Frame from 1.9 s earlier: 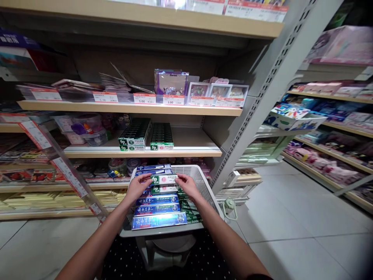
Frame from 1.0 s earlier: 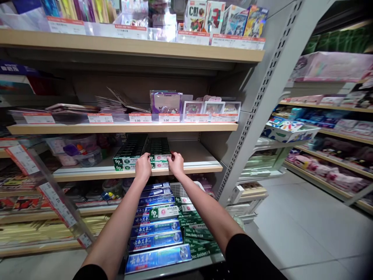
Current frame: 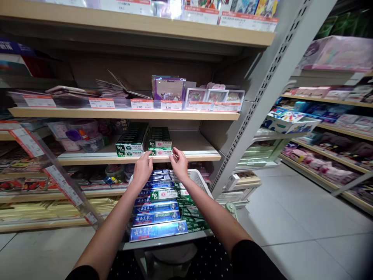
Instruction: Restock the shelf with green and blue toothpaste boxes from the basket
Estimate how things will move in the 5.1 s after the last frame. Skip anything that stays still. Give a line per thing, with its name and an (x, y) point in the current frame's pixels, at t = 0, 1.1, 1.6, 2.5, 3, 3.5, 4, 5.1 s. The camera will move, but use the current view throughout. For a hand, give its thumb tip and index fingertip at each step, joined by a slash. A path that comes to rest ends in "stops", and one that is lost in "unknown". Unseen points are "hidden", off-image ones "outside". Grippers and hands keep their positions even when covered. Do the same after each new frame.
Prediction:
green and white toothpaste box: (164, 195) (163, 194) (163, 195) (163, 195) (163, 196) (162, 154) stops
left hand: (152, 158)/(152, 151) (151, 196)/(150, 194) (151, 198)/(151, 194) (153, 200)/(150, 195) (153, 198)/(150, 195) (151, 157)/(150, 154) (151, 148)/(152, 145) (153, 146)/(153, 141)
right hand: (171, 155)/(173, 147) (175, 193)/(175, 192) (174, 194)/(173, 194) (173, 196)/(175, 193) (172, 194)/(177, 191) (171, 157)/(175, 153) (169, 148)/(171, 144) (169, 145)/(172, 140)

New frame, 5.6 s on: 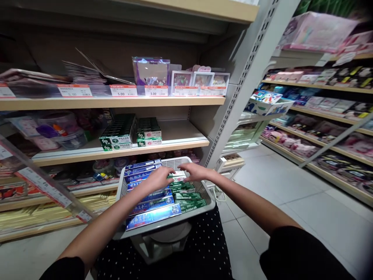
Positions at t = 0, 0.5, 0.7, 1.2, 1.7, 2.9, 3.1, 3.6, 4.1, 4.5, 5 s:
green and white toothpaste box: hidden hidden hidden hidden (154, 177) (148, 158) (150, 141) (150, 136) stops
green and white toothpaste box: hidden hidden hidden (187, 186) (158, 188) (155, 186) stops
left hand: (174, 179)/(177, 173) (185, 212)/(188, 194) (182, 210)/(189, 188) (181, 196)/(187, 182) (148, 182)/(149, 175) (137, 159)/(134, 154) (139, 142)/(135, 137) (140, 138)/(139, 133) (140, 135)/(139, 131) (141, 135)/(139, 130) (137, 162)/(138, 155)
right hand: (184, 182)/(178, 169) (197, 207)/(184, 193) (197, 203)/(186, 189) (197, 198)/(183, 179) (163, 188)/(156, 177) (160, 157)/(160, 152) (161, 142)/(161, 135) (161, 137)/(161, 130) (160, 135)/(161, 130) (159, 135)/(162, 131) (165, 154)/(167, 149)

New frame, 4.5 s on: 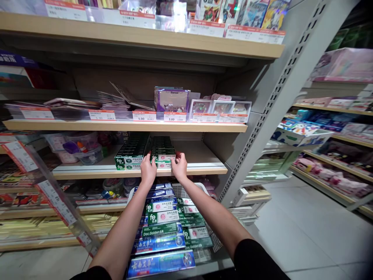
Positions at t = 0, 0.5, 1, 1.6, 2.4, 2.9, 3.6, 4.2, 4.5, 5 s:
green and white toothpaste box: (159, 206) (159, 206) (159, 207) (158, 208) (159, 211) (162, 196) (162, 164) stops
left hand: (154, 158)/(152, 152) (148, 189)/(148, 180) (143, 215)/(141, 205) (144, 217)/(144, 209) (145, 217)/(144, 209) (148, 201)/(147, 194) (151, 164)/(151, 157) (152, 158)/(152, 153) (153, 159)/(151, 153) (151, 174)/(150, 164)
right hand: (172, 158)/(175, 154) (178, 183)/(180, 176) (176, 209)/(175, 204) (174, 215)/(172, 208) (172, 215)/(172, 204) (173, 198)/(174, 189) (174, 163)/(174, 157) (173, 158)/(174, 154) (173, 158)/(174, 154) (177, 170)/(179, 162)

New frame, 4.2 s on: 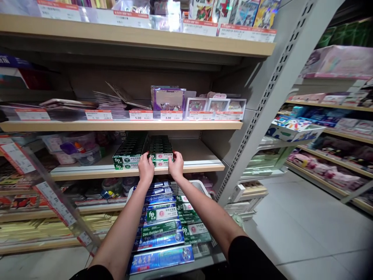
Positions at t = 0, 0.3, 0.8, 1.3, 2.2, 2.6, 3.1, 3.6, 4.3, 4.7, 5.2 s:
green and white toothpaste box: (162, 214) (162, 214) (162, 214) (162, 213) (161, 214) (161, 214) (161, 213) (160, 189) (161, 159) stops
left hand: (150, 157)/(150, 152) (151, 158)/(149, 151) (149, 173)/(148, 162) (150, 217)/(151, 210) (149, 224)/(148, 215) (148, 222)/(148, 213) (149, 220)/(145, 213) (149, 192)/(145, 188) (150, 159)/(149, 155) (150, 157)/(149, 153) (150, 158)/(150, 152)
right hand: (171, 157)/(172, 152) (171, 157)/(172, 152) (175, 168)/(177, 160) (175, 205)/(174, 199) (175, 213)/(174, 211) (174, 215)/(174, 208) (174, 215)/(174, 208) (172, 189)/(173, 182) (170, 158)/(172, 155) (170, 156)/(172, 153) (170, 155)/(172, 152)

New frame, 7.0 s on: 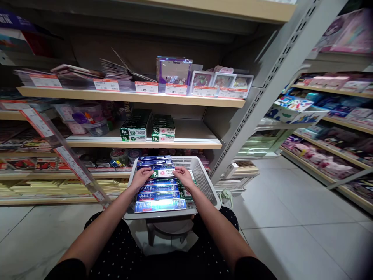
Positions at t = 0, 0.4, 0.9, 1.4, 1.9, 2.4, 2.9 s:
green and white toothpaste box: (163, 173) (162, 173) (163, 172) (163, 172) (166, 143) (166, 134) (165, 135)
left hand: (155, 171)/(152, 170) (152, 173)/(151, 169) (152, 171)/(151, 169) (153, 173)/(152, 170) (155, 143)/(153, 139) (156, 133)/(154, 128) (155, 130)/(154, 127)
right hand: (173, 172)/(175, 169) (174, 172)/(174, 169) (174, 170)/(173, 169) (173, 172)/(174, 170) (175, 144)/(177, 139) (176, 133)/(176, 128) (174, 131)/(174, 128)

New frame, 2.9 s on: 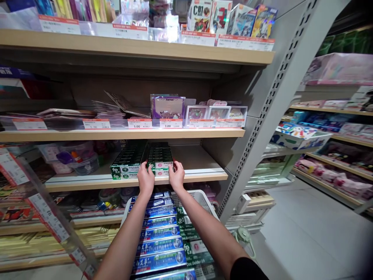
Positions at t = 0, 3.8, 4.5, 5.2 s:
green and white toothpaste box: hidden (206, 272) (195, 220) (153, 268)
green and white toothpaste box: hidden (157, 232) (149, 247) (149, 247)
left hand: (150, 166)/(149, 161) (166, 258)/(177, 248) (133, 228)/(136, 217) (138, 256)/(130, 258)

